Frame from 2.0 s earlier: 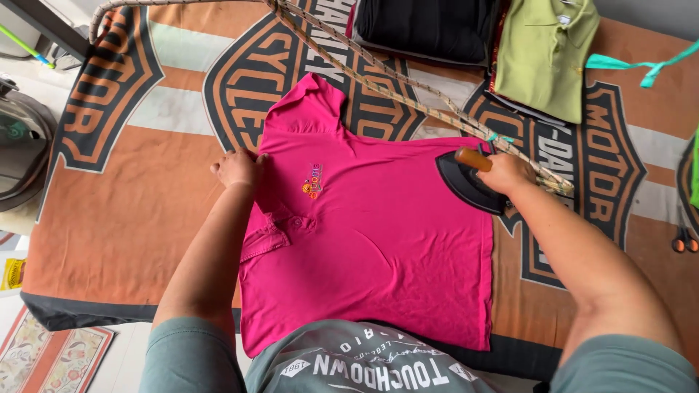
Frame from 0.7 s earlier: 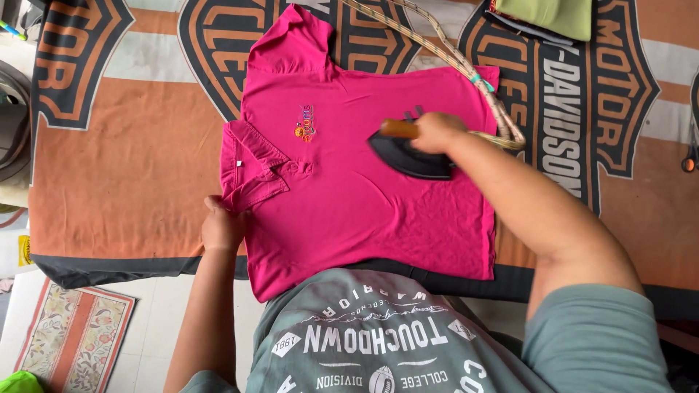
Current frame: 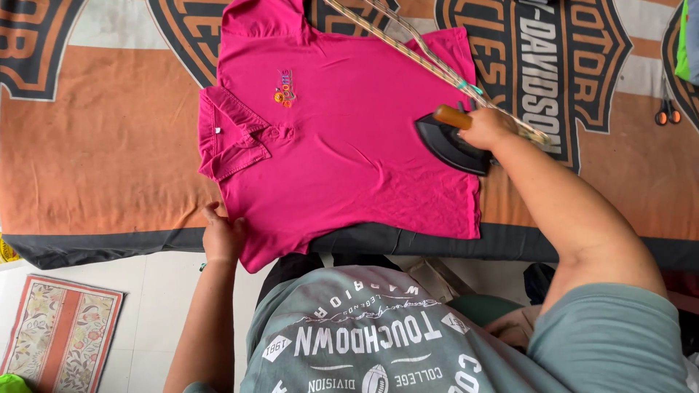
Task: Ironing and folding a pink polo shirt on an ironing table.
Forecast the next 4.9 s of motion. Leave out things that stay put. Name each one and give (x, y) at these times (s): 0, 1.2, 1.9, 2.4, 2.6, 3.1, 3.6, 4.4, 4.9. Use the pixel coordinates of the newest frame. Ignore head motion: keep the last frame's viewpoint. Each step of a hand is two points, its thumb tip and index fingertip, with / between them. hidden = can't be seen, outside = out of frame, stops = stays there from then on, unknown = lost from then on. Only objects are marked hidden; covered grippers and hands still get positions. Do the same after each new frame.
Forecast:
black iron with wooden handle: (457, 140) (446, 209) (449, 209) (366, 184) (409, 166) (426, 142) (467, 46) (479, 19) (483, 19)
left hand: (242, 219)/(217, 206) (243, 239)/(218, 226) (245, 238)/(220, 224) (234, 226)/(216, 214) (235, 227)/(217, 215) (235, 226)/(219, 214) (227, 227)/(213, 217) (242, 50)/(215, 40) (208, 35)/(205, 41)
right hand: (461, 134)/(469, 129) (448, 215)/(456, 217) (446, 217)/(453, 216) (364, 194)/(373, 187) (410, 164)/(418, 160) (430, 130)/(438, 126) (476, 27)/(483, 31) outside (425, 48)/(414, 32)

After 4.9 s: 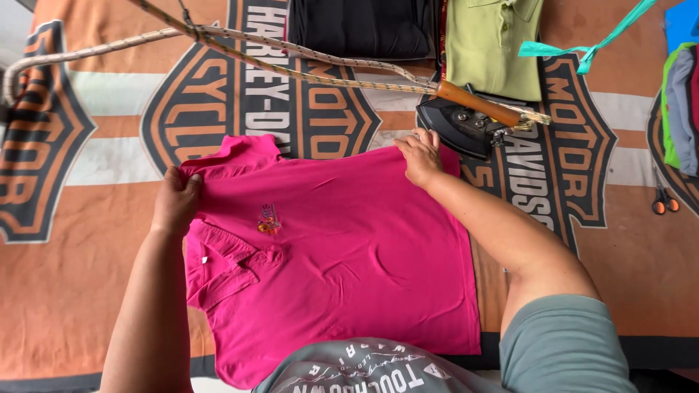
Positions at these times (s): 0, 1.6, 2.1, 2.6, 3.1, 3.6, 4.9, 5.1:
pink polo shirt: (333, 251) (347, 192) (338, 245) (337, 250) (335, 236) stops
left hand: (193, 176)/(190, 181) outside (219, 359)/(223, 353) (231, 342)/(224, 340) (213, 256)/(206, 253) (218, 296)/(212, 292) (214, 315)/(201, 300) (216, 315)/(203, 303)
right hand: (409, 157)/(397, 143) (628, 275)/(640, 279) (478, 338)/(477, 329) (476, 351)/(474, 341) (480, 246)/(484, 237) (468, 270)/(475, 258) (468, 292)/(475, 276) (463, 297)/(473, 277)

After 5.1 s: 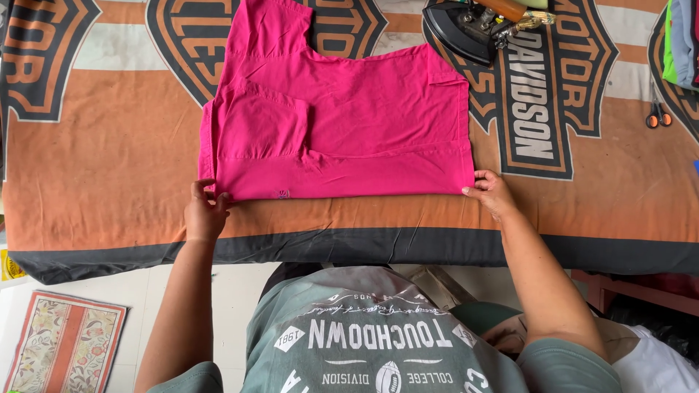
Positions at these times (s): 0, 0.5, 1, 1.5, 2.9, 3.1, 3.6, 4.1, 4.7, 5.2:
pink polo shirt: (339, 122) (335, 131) (336, 134) (336, 134) (330, 131) (337, 134) (337, 137) (339, 136) (340, 136) (341, 129)
left hand: (225, 196)/(212, 184) (219, 203)/(201, 192) (333, 200)/(309, 171) (257, 199)/(212, 188) (240, 164)/(228, 148) (282, 166)/(262, 138) (232, 198)/(195, 194) (232, 204)/(213, 204) (226, 202)/(221, 203) (228, 201)/(221, 203)
right hand: (460, 190)/(470, 173) (463, 194)/(476, 181) (432, 163)/(421, 153) (406, 147)/(407, 137) (301, 173)/(294, 167) (321, 183)/(312, 154) (461, 193)/(486, 184) (462, 175)/(468, 149) (460, 170)/(464, 159) (463, 194)/(467, 186)

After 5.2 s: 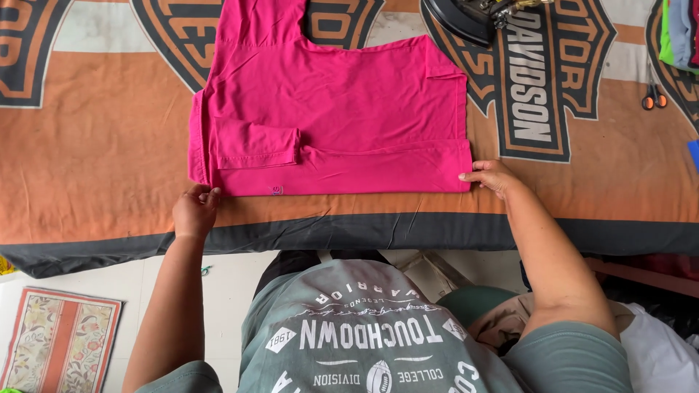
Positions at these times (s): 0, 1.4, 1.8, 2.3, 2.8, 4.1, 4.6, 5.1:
pink polo shirt: (333, 115) (333, 120) (329, 119) (329, 119) (329, 119) (332, 114) (342, 147) (338, 141)
left hand: (220, 190)/(212, 192) (220, 187)/(196, 188) (267, 184)/(254, 165) (320, 141)/(311, 118) (297, 91)/(286, 63) (217, 18)/(214, 7) (232, 148)/(232, 141) (229, 139)/(229, 140)
right hand: (457, 179)/(461, 171) (454, 188)/(464, 187) (449, 169)/(454, 161) (410, 119)/(409, 104) (443, 63)/(447, 48) (474, 85)/(479, 74) (464, 131)/(464, 124) (294, 120)/(297, 116)

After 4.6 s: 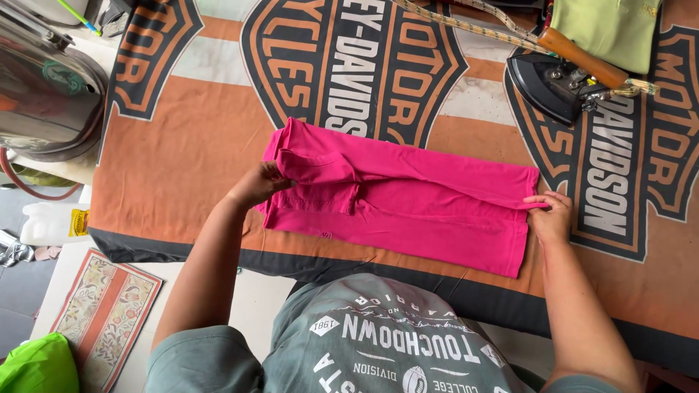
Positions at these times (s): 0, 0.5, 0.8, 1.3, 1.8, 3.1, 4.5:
pink polo shirt: (399, 199) (397, 194) (396, 195) (397, 198) (398, 195) (398, 191) (383, 195)
left hand: (297, 186)/(298, 180) (296, 178)/(296, 178) (301, 157)/(307, 151) (297, 145)/(290, 134) (351, 176)/(343, 151) (295, 118)/(288, 107) (431, 222)/(427, 180)
right hand: (527, 203)/(529, 196) (360, 168)/(362, 163) (348, 162)/(354, 152) (360, 166)/(366, 149) (362, 174)/(368, 161) (491, 187)/(517, 176) (499, 212)/(515, 219)

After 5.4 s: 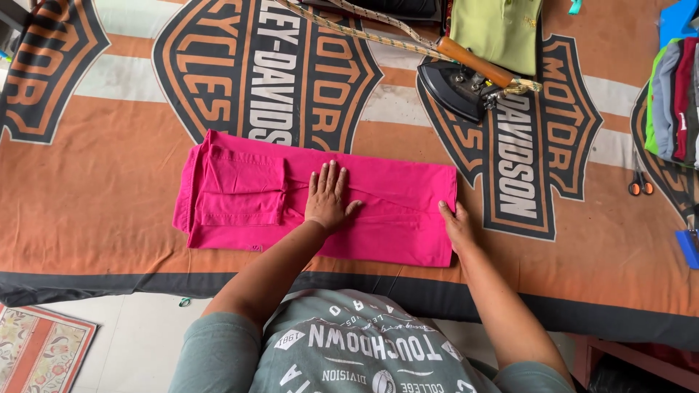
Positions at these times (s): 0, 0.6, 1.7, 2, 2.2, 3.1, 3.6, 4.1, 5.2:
black iron with wooden handle: (460, 84) (460, 84) (460, 84) (460, 84) (460, 84) (460, 84) (460, 87) (403, 116) (354, 159)
left hand: (362, 203)/(344, 169) (373, 208)/(351, 174) (242, 165)/(289, 159) (280, 176)/(286, 178) (279, 170)/(280, 172) (327, 194)/(316, 156) (322, 187)/(303, 150) (255, 180)/(239, 160) (178, 241)/(169, 229)
right hand: (438, 199)/(438, 197) (452, 197)/(448, 193) (288, 191)/(309, 156) (328, 176)/(333, 155) (364, 167)/(375, 146) (361, 173)/(378, 151) (463, 79)/(476, 63) (404, 105)/(417, 95) (360, 152)/(361, 129)

